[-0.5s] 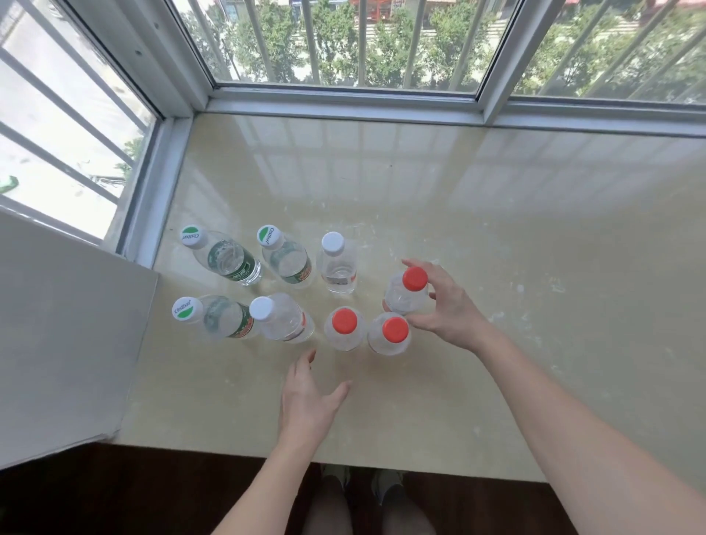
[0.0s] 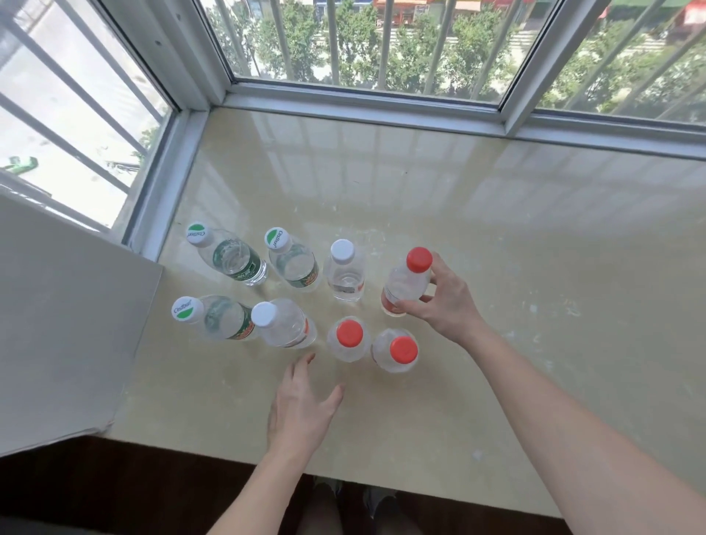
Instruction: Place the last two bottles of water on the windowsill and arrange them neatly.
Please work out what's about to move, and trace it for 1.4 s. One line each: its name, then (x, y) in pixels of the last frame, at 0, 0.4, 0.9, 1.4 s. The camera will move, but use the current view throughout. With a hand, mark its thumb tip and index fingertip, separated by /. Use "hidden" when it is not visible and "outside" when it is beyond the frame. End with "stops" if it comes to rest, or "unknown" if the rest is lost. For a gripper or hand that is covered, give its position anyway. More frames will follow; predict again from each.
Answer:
left hand: (340, 383)/(309, 351) (340, 411)/(320, 366) (334, 416)/(323, 366) (331, 430)/(326, 373)
right hand: (394, 304)/(407, 265) (386, 301)/(399, 269) (383, 302)/(399, 271) (380, 386)/(390, 334)

